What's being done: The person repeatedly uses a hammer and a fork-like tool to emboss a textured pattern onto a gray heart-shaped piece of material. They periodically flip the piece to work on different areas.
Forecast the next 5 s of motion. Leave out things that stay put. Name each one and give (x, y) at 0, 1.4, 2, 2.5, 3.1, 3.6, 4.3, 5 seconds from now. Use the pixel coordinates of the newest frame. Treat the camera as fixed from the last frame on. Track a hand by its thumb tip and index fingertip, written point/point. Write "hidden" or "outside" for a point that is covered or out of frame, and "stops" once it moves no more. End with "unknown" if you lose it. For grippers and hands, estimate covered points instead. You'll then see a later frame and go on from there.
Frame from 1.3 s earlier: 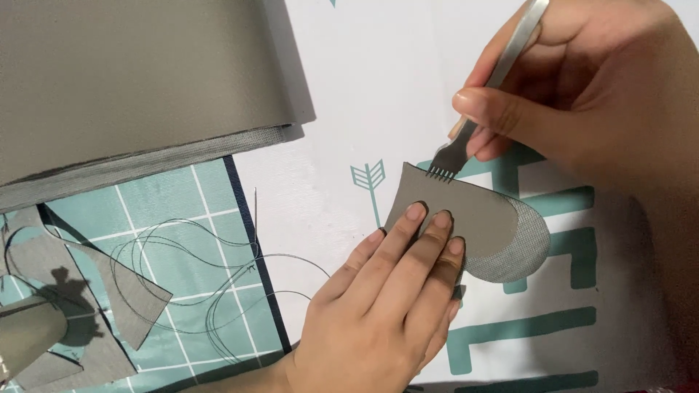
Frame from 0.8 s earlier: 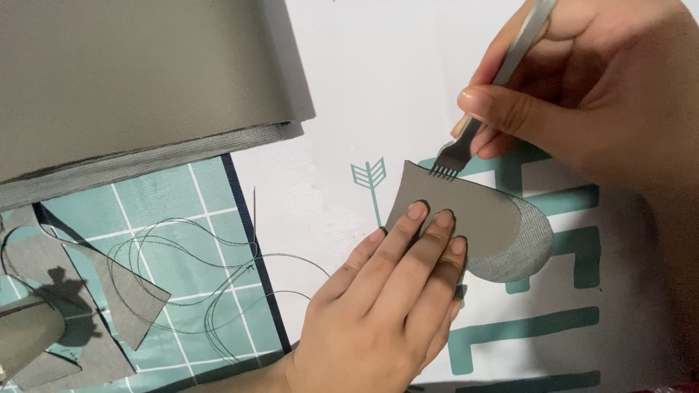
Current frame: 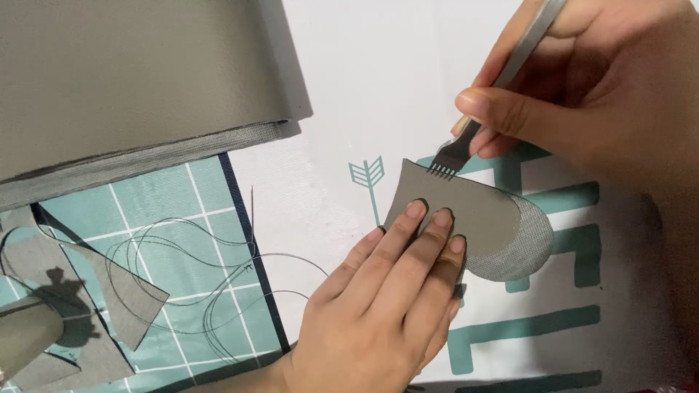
metal fork-like pronged chisel: (499, 85) (479, 166) (469, 185) (466, 165) (462, 149) (462, 154) (454, 161) (452, 162)
small black hammer: hidden outside outside outside hidden hidden (683, 364) outside
left hand: (457, 293)/(459, 241) (495, 252)/(518, 150) (482, 212)/(493, 191) (471, 190)/(487, 173) (463, 176)/(483, 165) (465, 182)/(482, 166) (461, 183)/(480, 167) (462, 189)/(479, 167)
right hand: (458, 101)/(477, 94) (465, 171)/(477, 178) (563, 181)/(647, 149) outside outside outside outside outside

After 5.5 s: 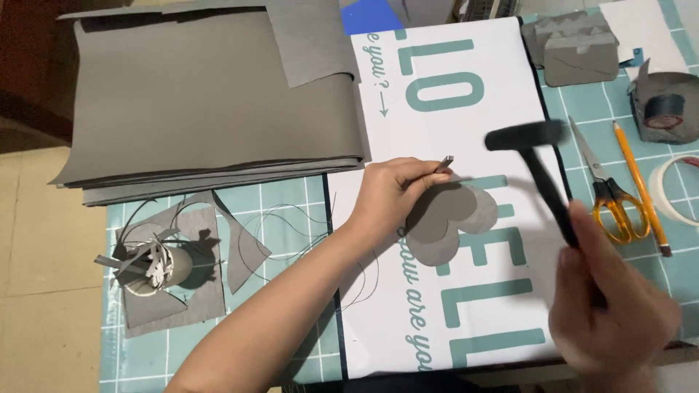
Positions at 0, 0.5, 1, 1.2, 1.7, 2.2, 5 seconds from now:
small black hammer: (550, 194) (518, 198) (514, 198) (516, 193) (541, 195) (509, 196) (522, 188)
right hand: (553, 243)/(559, 211) (557, 246)/(564, 214) (540, 248)/(543, 214) (546, 243)/(547, 206) (553, 241)/(554, 208) (541, 239)/(538, 207) (561, 235)/(565, 200)

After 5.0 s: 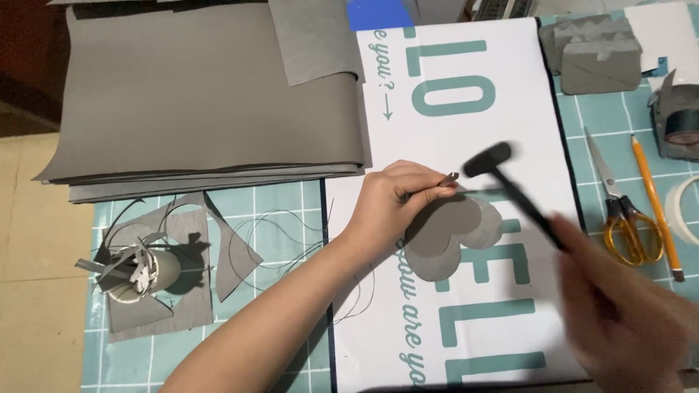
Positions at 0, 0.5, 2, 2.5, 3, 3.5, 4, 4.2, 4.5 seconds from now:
small black hammer: (529, 210) (596, 220) (538, 213) (516, 212) (585, 229) (594, 234) (526, 216) (541, 230) (593, 241)
right hand: (569, 263)/(575, 226) (623, 284)/(624, 238) (572, 260)/(576, 225) (565, 263)/(568, 225) (581, 269)/(568, 221) (609, 247)/(634, 333) (554, 258)/(561, 231) (567, 256)/(571, 258) (626, 259)/(635, 326)

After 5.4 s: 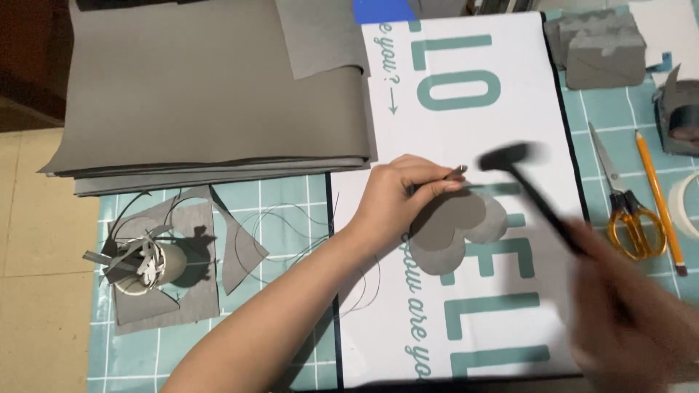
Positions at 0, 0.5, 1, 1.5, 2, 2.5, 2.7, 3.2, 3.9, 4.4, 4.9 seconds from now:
metal fork-like pronged chisel: (453, 175) (458, 169) (451, 176) (455, 155) (479, 122) (449, 143) (448, 146) (452, 146) (455, 149) stops
small black hammer: (542, 205) (545, 183) (528, 140) stops
left hand: (456, 185)/(463, 177) (458, 186)/(464, 174) (446, 195)/(440, 160) (478, 259)/(458, 212) (473, 262)/(451, 217) (469, 261)/(454, 215) (467, 259)/(453, 214) stops
right hand: (584, 246)/(591, 249) (560, 219)/(570, 186) (450, 182)/(458, 170) (449, 168)/(454, 159) (474, 125)/(475, 119) (447, 149)/(447, 139) (446, 151)/(449, 142) (448, 150)/(453, 143) (446, 155)/(460, 145) (444, 159)/(454, 161) (442, 161)/(459, 149)

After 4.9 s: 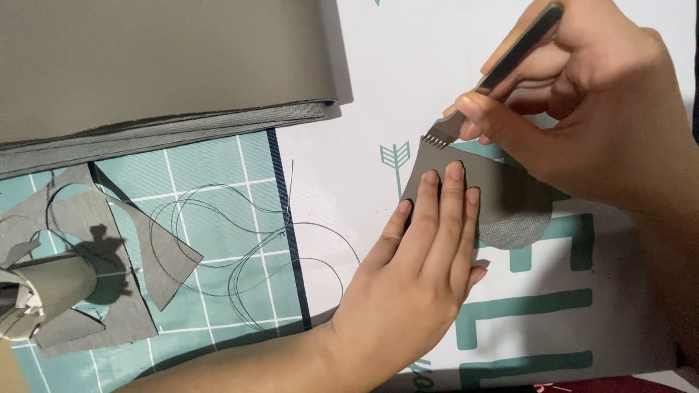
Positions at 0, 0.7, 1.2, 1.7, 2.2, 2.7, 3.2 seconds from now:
metal fork-like pronged chisel: (490, 80) (468, 120) (468, 113) (486, 89) (498, 107) (486, 103) (487, 102)
left hand: (489, 261)/(472, 192) (493, 269)/(474, 196) (492, 270)/(473, 198) (498, 269)/(471, 197) (496, 267)/(469, 194) (496, 267)/(469, 196) (458, 165)/(475, 87)
right hand: (458, 104)/(494, 76) (439, 146)/(465, 135) (437, 144)/(467, 121) (448, 128)/(472, 103) (451, 136)/(477, 115) (442, 142)/(468, 113) (459, 142)/(477, 134)

